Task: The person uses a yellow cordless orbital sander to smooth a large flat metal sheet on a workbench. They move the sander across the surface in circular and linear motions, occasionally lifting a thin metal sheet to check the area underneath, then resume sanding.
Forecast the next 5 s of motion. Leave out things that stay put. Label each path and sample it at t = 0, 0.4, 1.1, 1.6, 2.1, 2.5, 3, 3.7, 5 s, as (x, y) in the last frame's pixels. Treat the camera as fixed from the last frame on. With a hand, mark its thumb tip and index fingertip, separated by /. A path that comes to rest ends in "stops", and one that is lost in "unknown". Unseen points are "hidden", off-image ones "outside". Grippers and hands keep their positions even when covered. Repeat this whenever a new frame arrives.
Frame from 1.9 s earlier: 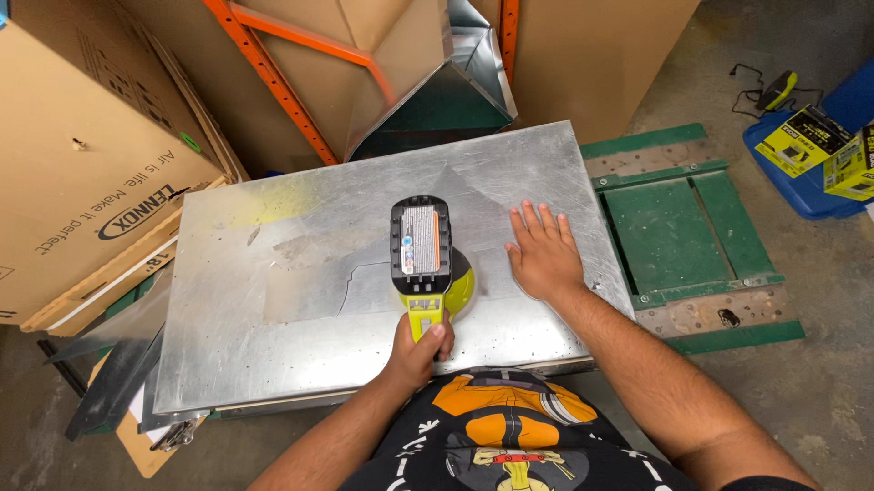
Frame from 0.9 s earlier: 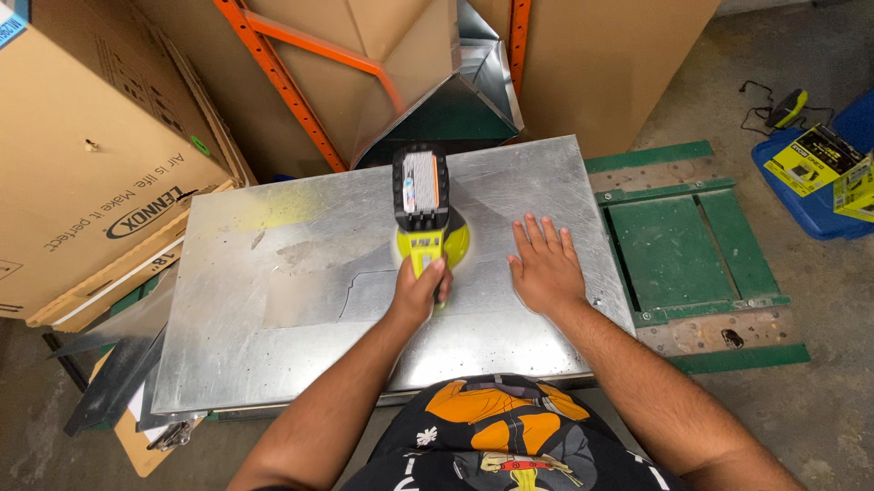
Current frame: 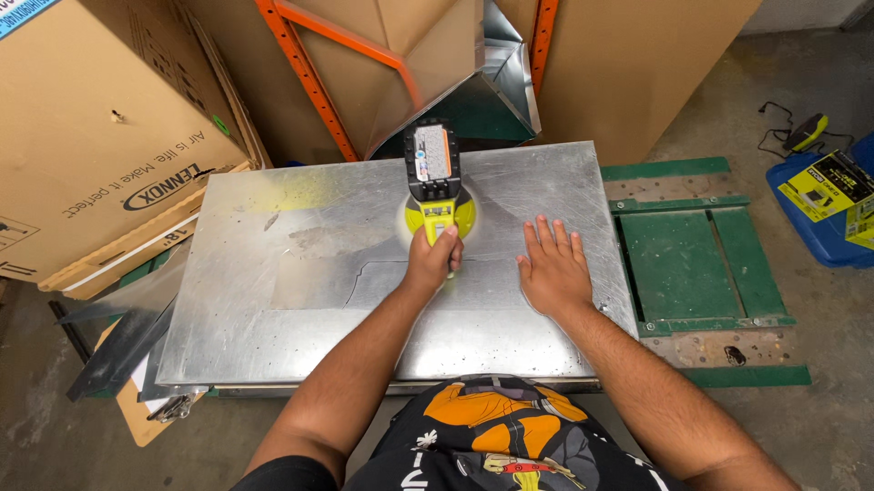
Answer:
yellow cordless orbital sander: (436, 198) (400, 232) (444, 239) (389, 245) (439, 260) (395, 230) (395, 281) (369, 251) (354, 277)
left hand: (453, 225)/(456, 245) (414, 265)/(420, 282) (463, 276)/(465, 297) (407, 272)/(414, 292) (460, 300)/(461, 321) (415, 260)/(420, 281) (412, 322)/(416, 344) (387, 283)/(395, 305) (375, 310)/(384, 333)

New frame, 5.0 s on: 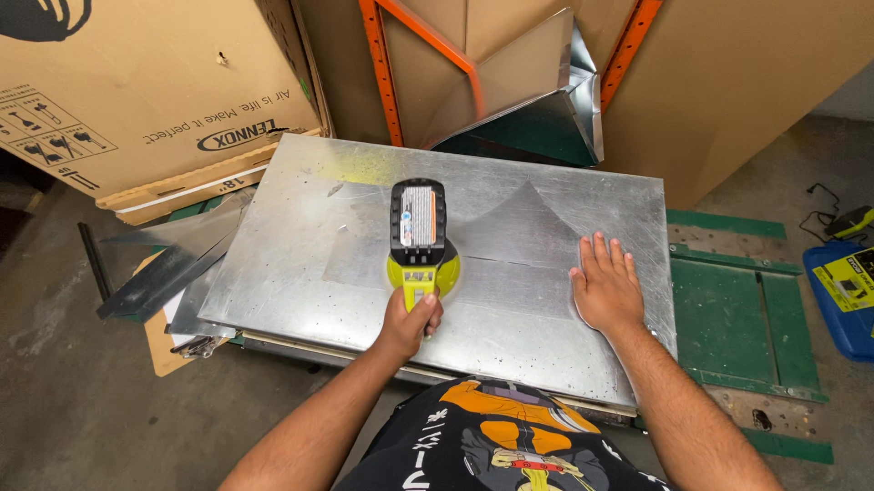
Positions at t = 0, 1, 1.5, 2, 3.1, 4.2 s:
yellow cordless orbital sander: (419, 256) (410, 238) (450, 260) (403, 228) (416, 237) (406, 254)
left hand: (433, 292)/(436, 316) (423, 272)/(427, 292) (466, 299)/(463, 319) (419, 260)/(423, 280) (431, 270)/(432, 293) (424, 293)/(426, 312)

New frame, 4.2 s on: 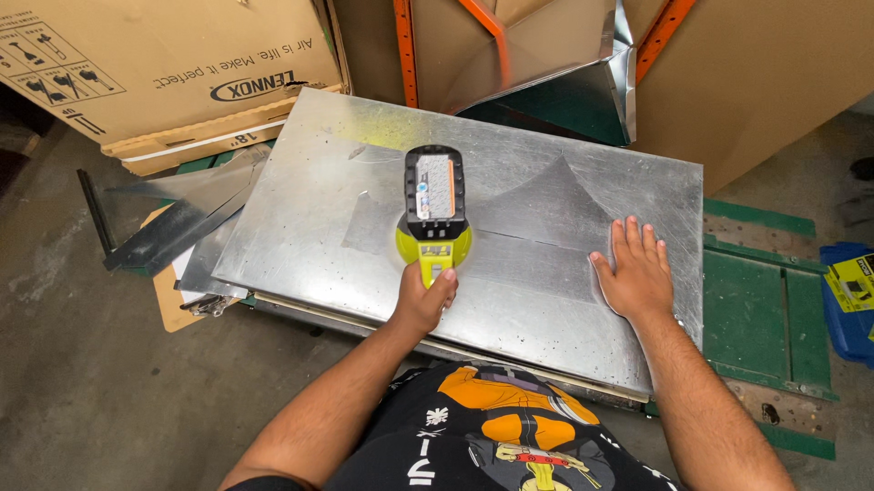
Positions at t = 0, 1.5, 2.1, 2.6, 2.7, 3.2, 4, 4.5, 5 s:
yellow cordless orbital sander: (436, 226) (395, 213) (339, 242) (387, 223) (375, 213) (362, 232) (385, 201) (411, 236) (432, 200)
left hand: (452, 269)/(452, 288) (412, 248)/(417, 275) (365, 283)/(370, 291) (409, 263)/(411, 278) (397, 247)/(402, 273) (383, 266)/(392, 293) (406, 232)/(413, 255) (433, 272)/(438, 294) (451, 232)/(455, 258)

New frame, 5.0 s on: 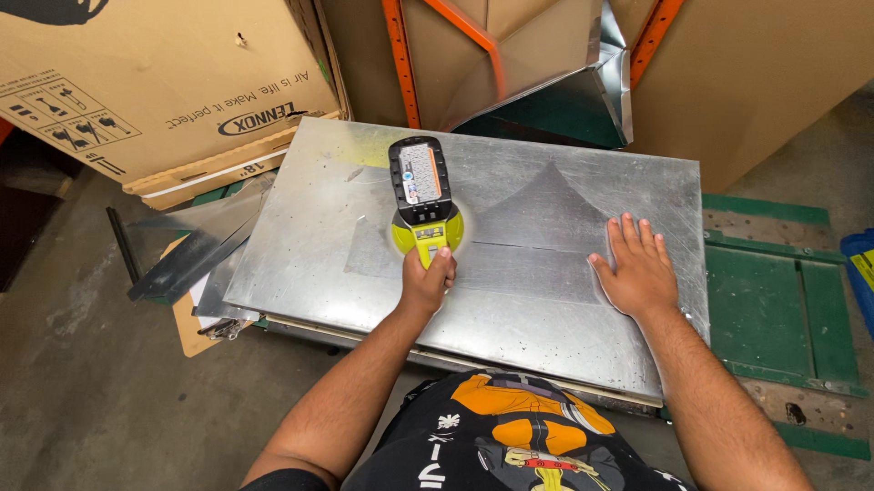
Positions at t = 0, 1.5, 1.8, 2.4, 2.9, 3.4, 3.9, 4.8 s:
yellow cordless orbital sander: (425, 214) (441, 227) (456, 251) (506, 189) (466, 231) (526, 227) (543, 174) (526, 220)
left hand: (446, 244)/(452, 269) (459, 262)/(463, 280) (476, 291)/(476, 318) (522, 222)/(521, 240) (480, 271)/(483, 290) (538, 270)/(532, 293) (553, 206)/(547, 234) (537, 258)/(530, 285)

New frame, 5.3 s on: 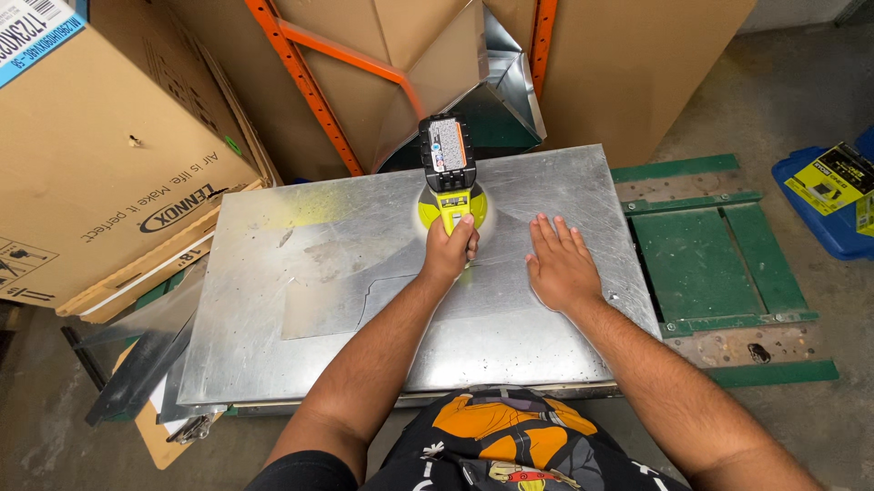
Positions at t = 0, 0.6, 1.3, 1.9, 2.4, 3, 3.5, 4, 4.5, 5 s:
yellow cordless orbital sander: (451, 185) (440, 263) (415, 220) (429, 288) (405, 250) (427, 264) (405, 250) (434, 284) (374, 277) (389, 271)
left hand: (471, 212)/(475, 237) (453, 302)/(459, 322) (435, 249)/(441, 267) (442, 328)/(447, 349) (424, 281)/(431, 302) (445, 300)/(451, 320) (427, 280)/(435, 301) (451, 325)/(452, 348) (396, 312)/(404, 334) (412, 311)/(416, 334)

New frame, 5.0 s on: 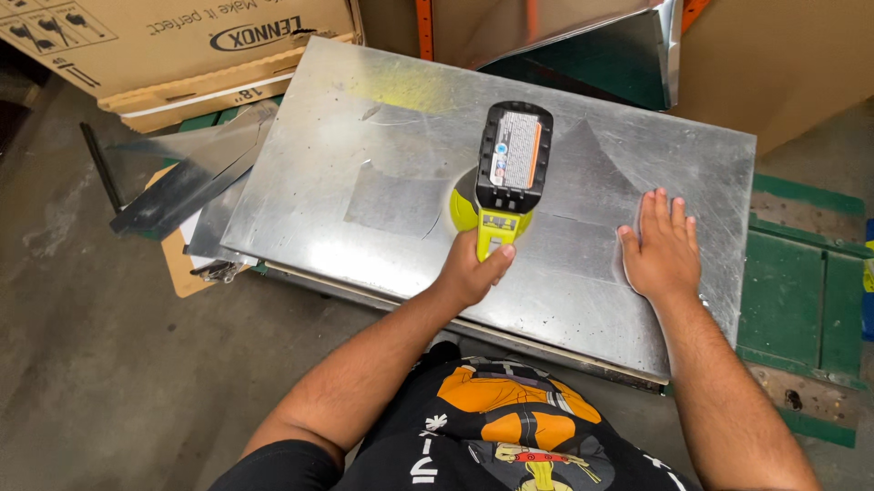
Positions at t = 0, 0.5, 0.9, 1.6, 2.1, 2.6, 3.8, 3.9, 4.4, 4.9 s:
yellow cordless orbital sander: (503, 194) (427, 200) (427, 159) (403, 208) (419, 185) (375, 219) (386, 186) (396, 180) (422, 205) (435, 179)
left hand: (514, 245)/(504, 269) (441, 248)/(443, 273) (443, 200)/(444, 228) (421, 253)/(424, 270) (434, 229)/(438, 246) (396, 258)/(403, 280) (411, 224)/(416, 241) (420, 219)/(425, 236) (435, 248)/(440, 270) (429, 209)/(446, 236)
right hand: (624, 230)/(649, 199) (615, 230)/(642, 198) (608, 233)/(641, 199) stops

